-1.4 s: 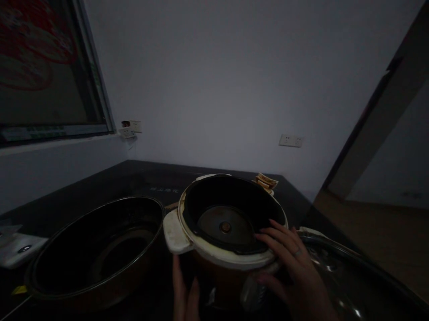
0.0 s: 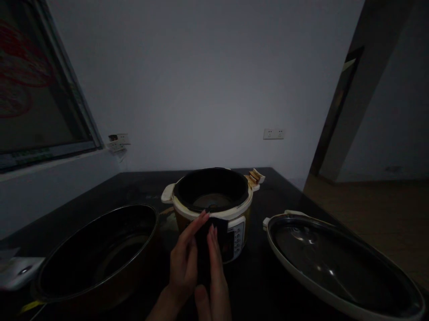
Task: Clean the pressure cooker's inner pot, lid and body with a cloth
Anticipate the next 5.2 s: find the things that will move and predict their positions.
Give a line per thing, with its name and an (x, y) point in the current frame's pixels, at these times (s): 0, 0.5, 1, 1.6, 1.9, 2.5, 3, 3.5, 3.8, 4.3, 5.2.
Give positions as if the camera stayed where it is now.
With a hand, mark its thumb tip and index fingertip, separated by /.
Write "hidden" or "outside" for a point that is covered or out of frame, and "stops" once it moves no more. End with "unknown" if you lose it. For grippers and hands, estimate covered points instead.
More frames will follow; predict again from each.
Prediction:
gold and white pressure cooker body: (212, 210) (212, 210) (212, 210) (212, 210) (212, 210) (212, 210) (212, 210) (212, 210) (208, 208) (207, 211) (214, 221)
dark cloth with white edge: (214, 235) (216, 233) (218, 229) (245, 222) (250, 208) (254, 209) (245, 226) (233, 221) (238, 210) hidden hidden
left hand: (195, 238)/(200, 219) (196, 209)/(205, 199) (200, 206)/(208, 204) (213, 211)/(214, 206) (217, 210)/(213, 209) (221, 212)/(212, 210) (210, 211)/(201, 207) (202, 205)/(202, 204) (229, 210)/(230, 200) (236, 206)/(231, 197) (227, 222)/(227, 215)
right hand: (197, 285)/(210, 239) (190, 253)/(205, 224) (204, 239)/(213, 217) (244, 223)/(252, 206) (250, 211)/(255, 198) (256, 209)/(253, 201) (247, 225)/(248, 218) (232, 223)/(243, 207) (239, 211)/(247, 197) unknown

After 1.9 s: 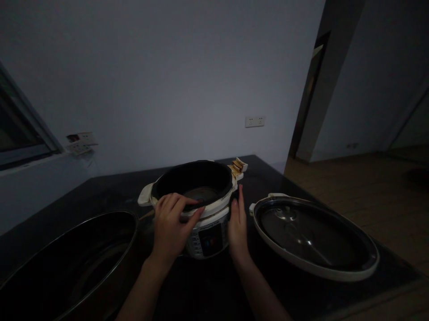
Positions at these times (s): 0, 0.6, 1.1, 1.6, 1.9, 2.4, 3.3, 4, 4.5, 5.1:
gold and white pressure cooker body: (195, 208) (195, 208) (195, 208) (195, 208) (190, 205) (190, 208) (197, 218) (200, 221) stops
dark cloth with white edge: (235, 198) (239, 198) (232, 216) (219, 214) (223, 202) hidden hidden hidden hidden hidden
left hand: (200, 206)/(196, 205) (205, 207)/(194, 206) (192, 207)/(183, 205) (183, 203)/(183, 202) (213, 203)/(214, 193) (220, 199)/(215, 190) (211, 217)/(210, 210) (177, 224)/(189, 222) (172, 220)/(183, 221) (172, 221)/(181, 222)
right hand: (234, 201)/(239, 187) (240, 198)/(238, 190) (234, 214)/(235, 207) (218, 215)/(228, 198) (224, 202)/(231, 187) unknown

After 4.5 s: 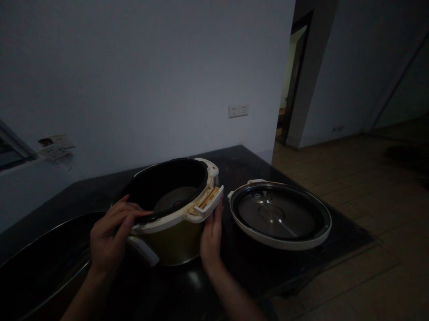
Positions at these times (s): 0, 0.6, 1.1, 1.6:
right hand: (209, 210)/(218, 193) (211, 215)/(220, 200) (212, 213)/(220, 201) (172, 268)/(195, 243)

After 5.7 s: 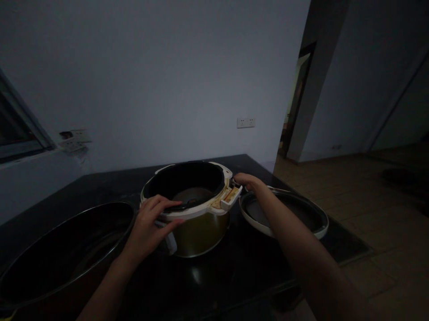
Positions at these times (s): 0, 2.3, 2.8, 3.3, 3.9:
gold and white pressure cooker body: (190, 208) (190, 193) stops
dark cloth with white edge: (235, 183) hidden (223, 206) (234, 245) (238, 257)
left hand: (181, 216)/(181, 203) (215, 188)/(212, 182) (217, 196)/(217, 180) (220, 251)/(230, 243) (222, 275)/(233, 265)

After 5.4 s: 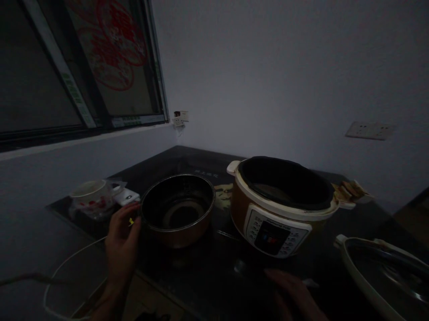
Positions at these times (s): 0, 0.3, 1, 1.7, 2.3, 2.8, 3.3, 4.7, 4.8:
copper-colored inner pot with black lining: (178, 210) (178, 210) (174, 210) (237, 125) (298, 144) (283, 159) (282, 168) (279, 179) (279, 178)

